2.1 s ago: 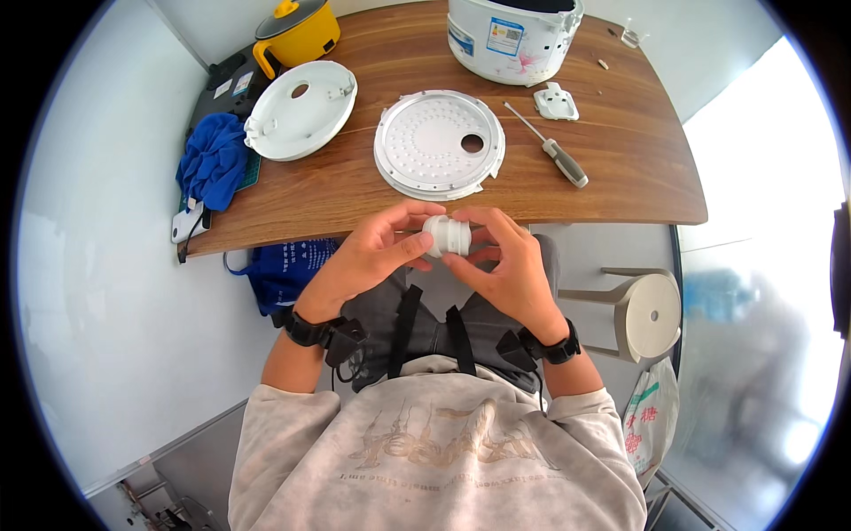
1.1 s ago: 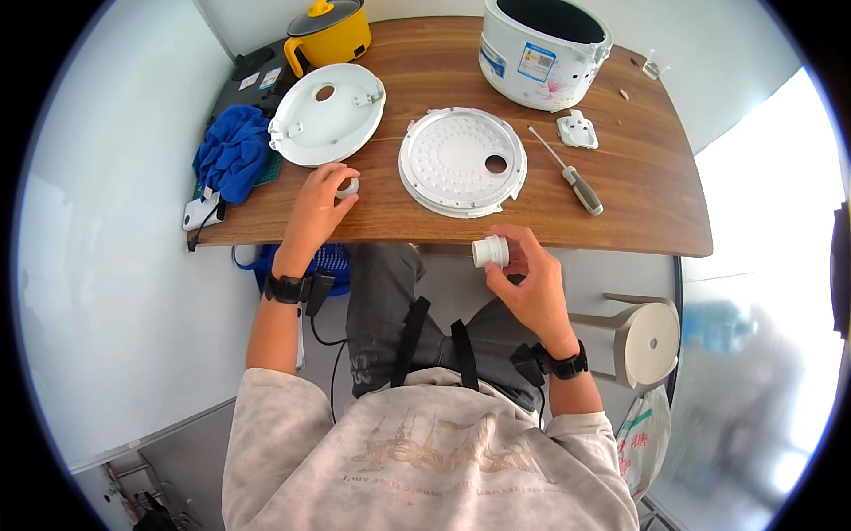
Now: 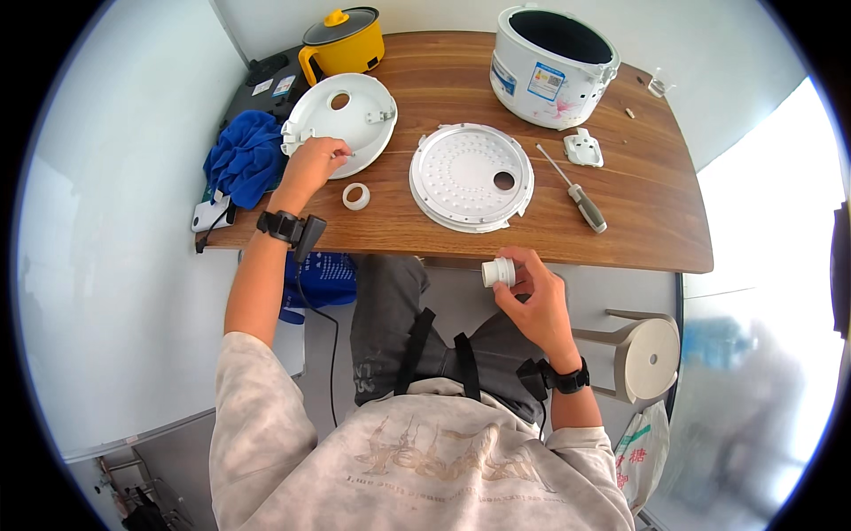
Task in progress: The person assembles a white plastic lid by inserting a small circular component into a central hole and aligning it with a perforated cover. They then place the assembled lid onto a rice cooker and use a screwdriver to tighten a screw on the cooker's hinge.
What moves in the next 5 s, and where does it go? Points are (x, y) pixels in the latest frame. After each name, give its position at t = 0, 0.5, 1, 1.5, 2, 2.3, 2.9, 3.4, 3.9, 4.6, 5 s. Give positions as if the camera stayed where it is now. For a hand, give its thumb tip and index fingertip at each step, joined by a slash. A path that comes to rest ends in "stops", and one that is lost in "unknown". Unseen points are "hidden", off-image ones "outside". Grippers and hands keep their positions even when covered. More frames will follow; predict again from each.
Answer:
white cylindrical steam valve: (499, 272) (500, 276) (505, 270) (550, 226) (558, 215) stops
white domed outer cooker lid: (340, 125) (342, 124) (341, 119) (340, 124) (340, 124) (340, 124) (340, 124) (345, 120) (345, 124) (348, 125) (368, 146)
round dimpled inner lid plate: (471, 177) (471, 177) (471, 177) (471, 177) (471, 177) (471, 177) (471, 177) (472, 181) (470, 193) (483, 195) (522, 214)
left hand: (344, 157)/(347, 154) (348, 160)/(348, 158) (312, 151)/(309, 148) (286, 173)/(281, 174) (295, 189)/(292, 191) (292, 189)/(290, 190) (303, 170)/(298, 147) (302, 149)/(296, 149) (311, 155)/(316, 155) (308, 166)/(314, 152) (319, 196)/(316, 167)
right hand: (498, 285)/(504, 255) (497, 288)/(504, 258) (502, 280)/(512, 251) (552, 236)/(558, 209) (560, 227)/(564, 198) (560, 230)/(565, 198) (494, 245)/(497, 216) (485, 243)/(485, 216) (484, 257)/(481, 236) (534, 233)/(536, 203) (601, 222)/(603, 212)

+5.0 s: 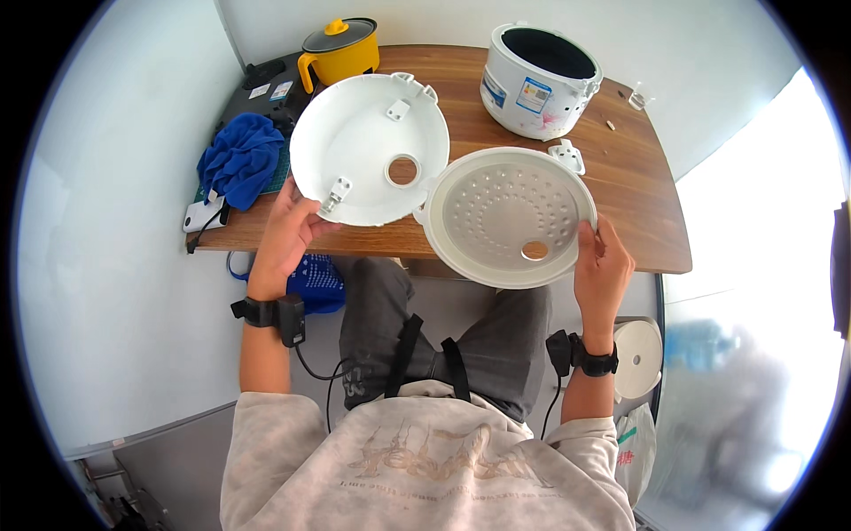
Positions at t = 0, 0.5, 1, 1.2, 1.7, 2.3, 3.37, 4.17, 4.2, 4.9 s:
white domed outer cooker lid: (370, 150) (398, 203) (421, 188) (421, 187) (421, 190) (417, 185) (429, 188) (436, 191) (436, 191) (447, 206)
round dimpled inner lid plate: (509, 218) (483, 221) (452, 225) (449, 224) (457, 222) (452, 202) (432, 193) (435, 196) (436, 196) (451, 209)
left hand: (316, 198)/(313, 170) (366, 252)/(361, 208) (397, 259)/(384, 208) (392, 257)/(380, 207) (397, 251)/(385, 208) (409, 258)/(402, 216) (418, 267)/(411, 218) (425, 277)/(419, 219) (425, 278)/(419, 220) (420, 288)/(423, 231)
right hand: (584, 223)/(585, 214) (551, 234)/(549, 222) (513, 249)/(516, 236) (511, 248)/(505, 238) (520, 247)/(511, 242) (503, 246)/(490, 240) (476, 241)/(460, 262) (474, 249)/(466, 273) (473, 250)/(467, 274) (510, 228)/(500, 226)

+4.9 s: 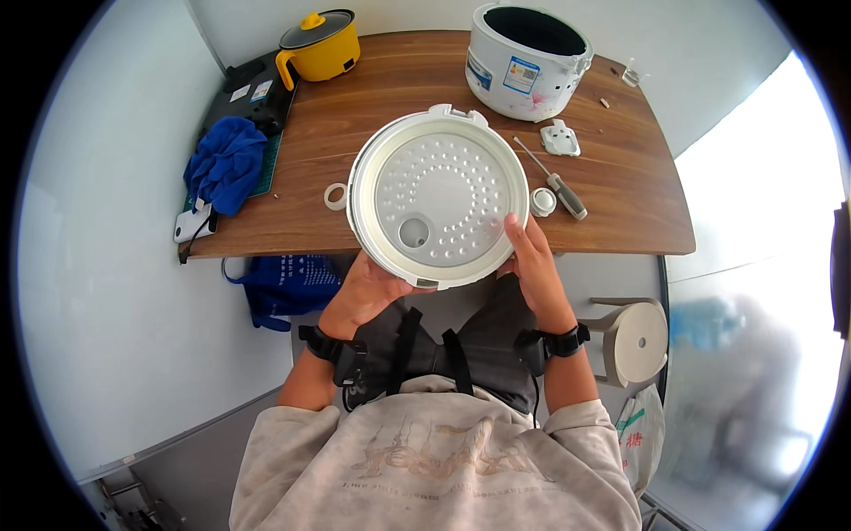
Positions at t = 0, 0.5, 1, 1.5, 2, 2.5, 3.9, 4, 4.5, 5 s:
white domed outer cooker lid: (435, 196) (443, 205) (443, 202) (440, 212) (447, 232) (444, 247) (433, 254) (434, 255) (437, 262) (432, 264)
round dimpled inner lid plate: (440, 199) (445, 207) (445, 205) (442, 215) (449, 236) (447, 251) (434, 259) (435, 260) (442, 269) (439, 278)
left hand: (411, 284)/(413, 223) (388, 248)/(411, 225) (391, 238)/(400, 223) (386, 235)/(391, 219) (387, 262)/(388, 236) (379, 220)/(390, 206) (354, 215)/(391, 211) (355, 215)/(392, 211) (371, 223)/(407, 216) (374, 224)/(407, 223)
right hand: (504, 215)/(494, 214) (499, 225)/(497, 214) (494, 223)/(499, 216) (500, 224)/(498, 215) (535, 211)/(514, 203) (524, 219)/(507, 213) (492, 222)/(502, 209) (493, 223)/(503, 205) (484, 222)/(488, 202) (491, 236)/(498, 219)

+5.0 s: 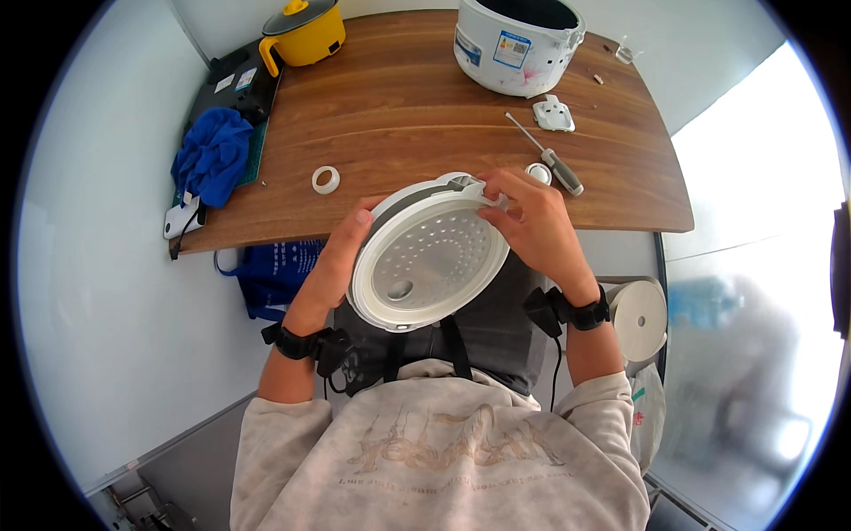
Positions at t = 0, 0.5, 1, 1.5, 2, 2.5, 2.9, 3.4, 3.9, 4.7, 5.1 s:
white cylindrical steam valve: (539, 174) (539, 174) (539, 174) (539, 174) (539, 174) (494, 206) (450, 273) (442, 339) (441, 341) (429, 346) (435, 322)
white domed outer cooker lid: (424, 244) (363, 247) (337, 276) (358, 271) (364, 266) (385, 261) (398, 276) (349, 320) (362, 318) (358, 318) (360, 305)
round dimpled inner lid plate: (431, 259) (474, 214) (406, 111) stops
left hand: (362, 205)/(397, 204) (283, 212)/(331, 205) (256, 263)/(289, 251) (280, 254)/(315, 244) (287, 257)/(316, 248) (321, 234)/(340, 225) (377, 231)/(385, 218) (321, 236)/(326, 232) (335, 236)/(343, 229) (322, 232)/(334, 230) (321, 228)/(332, 215)
right hand: (484, 214)/(491, 196) (549, 181)/(560, 173) (463, 119)/(474, 124) (461, 124)/(464, 126) (543, 183)/(551, 155) (498, 205)/(503, 188) (457, 267)/(443, 259) (450, 365)/(432, 320) (437, 382)/(435, 318) (426, 373)/(449, 338) (434, 377)/(437, 312)

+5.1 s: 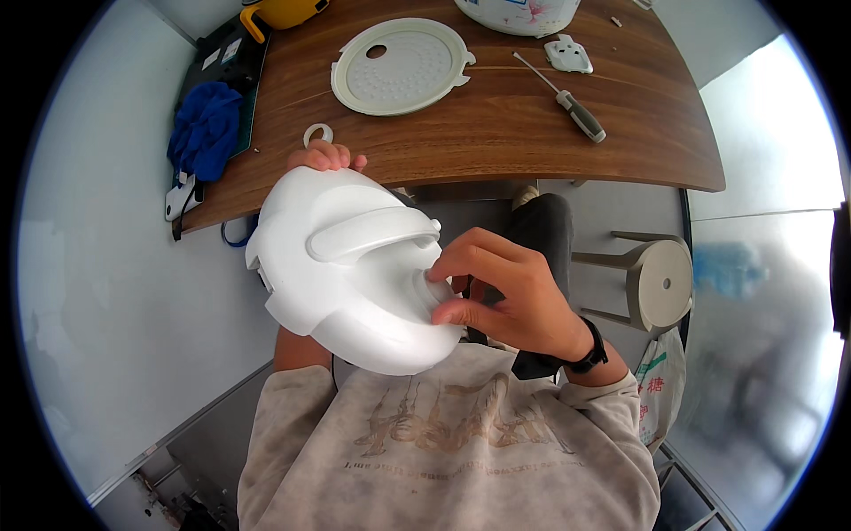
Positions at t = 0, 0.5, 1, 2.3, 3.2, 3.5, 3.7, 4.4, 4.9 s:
white cylindrical steam valve: (433, 288) (457, 227) (518, 177) (499, 157) (487, 162) (495, 156) (502, 140) (473, 37) (447, 27)
small white sealing ring: (318, 135) (318, 135) (318, 135) (485, 152) (488, 161) (496, 156) (503, 140) (473, 36) (447, 25)
white domed outer cooker lid: (355, 269) (410, 195) (461, 167) (450, 153) (444, 152) (448, 153) (456, 141) (424, 50) (404, 36)
left hand: (307, 189)/(318, 173) (329, 154)/(347, 142) (314, 145)/(328, 128) (479, 177)/(486, 133) (482, 183)/(494, 143) (486, 184)/(506, 137) (491, 161)/(504, 120) (463, 37)/(452, 33) (434, 29)/(425, 26)
right hand: (433, 352)/(437, 275) (470, 264)/(475, 192) (536, 191)/(517, 176) (517, 160)/(492, 162) (507, 168)/(485, 172) (517, 157)/(494, 150) (519, 144)/(501, 133) (493, 36)/(476, 31) (459, 33)/(452, 19)

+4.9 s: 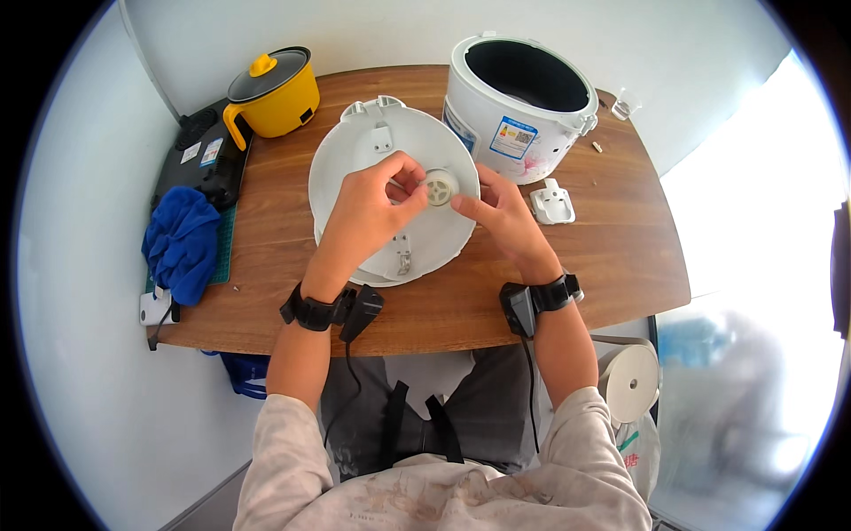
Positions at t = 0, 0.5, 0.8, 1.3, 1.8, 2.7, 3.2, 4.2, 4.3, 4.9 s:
white cylindrical steam valve: (440, 189) (436, 192) (436, 194) (469, 284) (464, 362) (473, 361) (461, 364) (452, 358) (452, 358) (445, 363)
small white sealing ring: (440, 189) (436, 192) (436, 194) (469, 282) (464, 360) (473, 360) (461, 361) (452, 355) (452, 355) (445, 357)
white domed outer cooker lid: (394, 192) (393, 195) (396, 199) (418, 275) (427, 372) (446, 389) (444, 392) (447, 391) (447, 391) (441, 387)
left hand: (427, 192)/(417, 185) (424, 194)/(413, 194) (426, 197)/(418, 198) (441, 288)/(411, 242) (430, 359)/(442, 288) (449, 372)/(405, 323) (452, 381)/(446, 337) (446, 369)/(437, 329) (446, 368)/(437, 330) (435, 370)/(435, 332)
right hand: (452, 198)/(443, 172) (454, 197)/(447, 176) (452, 198)/(447, 178) (487, 292)/(484, 259) (485, 359)/(477, 321) (488, 352)/(482, 323) (467, 354)/(466, 330) (468, 369)/(474, 324) (468, 369)/(474, 324) (459, 370)/(463, 330)

